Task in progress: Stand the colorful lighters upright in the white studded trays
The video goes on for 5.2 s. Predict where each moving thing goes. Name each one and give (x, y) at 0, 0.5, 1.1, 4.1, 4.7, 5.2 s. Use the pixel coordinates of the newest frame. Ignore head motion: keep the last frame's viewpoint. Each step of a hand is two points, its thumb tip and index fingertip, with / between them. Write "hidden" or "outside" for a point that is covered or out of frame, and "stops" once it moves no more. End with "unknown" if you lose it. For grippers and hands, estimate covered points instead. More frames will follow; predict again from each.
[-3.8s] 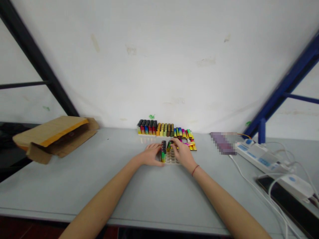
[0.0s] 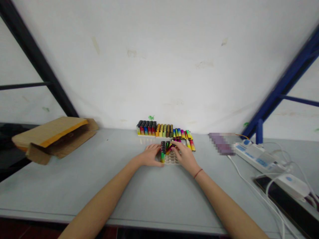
silver and yellow lighter: (185, 151) (185, 151) (186, 151) (186, 144) (169, 151) (167, 151)
right hand: (173, 148)/(169, 143) (185, 143)/(179, 140) (189, 155)/(189, 154) (186, 140)/(182, 140) (170, 152)/(168, 147) (181, 147)/(174, 141)

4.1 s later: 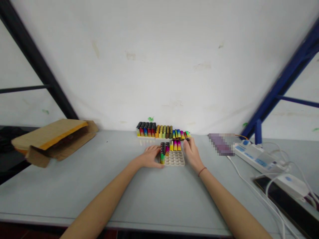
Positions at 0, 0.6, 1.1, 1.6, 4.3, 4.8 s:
silver and yellow lighter: (185, 145) (169, 152) (167, 152) (167, 152) (167, 152) hidden
red and yellow lighter: (192, 144) (192, 144) (192, 144) (192, 146) hidden (169, 155)
right hand: (185, 141)/(182, 141) (170, 153)/(168, 148) (180, 148)/(174, 142) (195, 147)/(193, 146) unknown

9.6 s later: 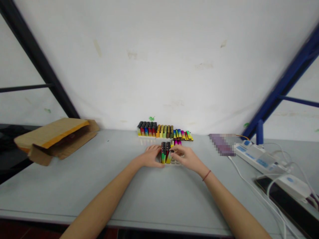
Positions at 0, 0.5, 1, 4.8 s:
magenta and yellow lighter: (179, 142) (182, 143) (184, 143) (185, 145)
right hand: (172, 155)/(170, 153) (178, 146)/(173, 144) (180, 147)/(179, 151) (187, 139)/(185, 144)

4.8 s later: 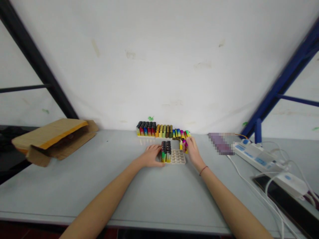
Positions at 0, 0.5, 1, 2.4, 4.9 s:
magenta and yellow lighter: (184, 145) (175, 148) (173, 146) stops
magenta and yellow lighter: hidden hidden (184, 142) (190, 142) (190, 145)
right hand: (186, 138)/(184, 143) (177, 144)/(174, 143) (174, 147)/(170, 145) (192, 145)/(188, 142) (193, 138)/(186, 144)

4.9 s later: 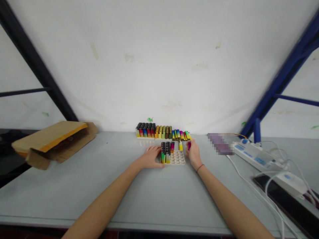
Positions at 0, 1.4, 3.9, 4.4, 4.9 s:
magenta and yellow lighter: (189, 146) (173, 150) stops
silver and yellow lighter: (181, 146) hidden hidden (190, 147) (185, 143)
right hand: (192, 138)/(185, 145) (174, 148)/(170, 147) unknown

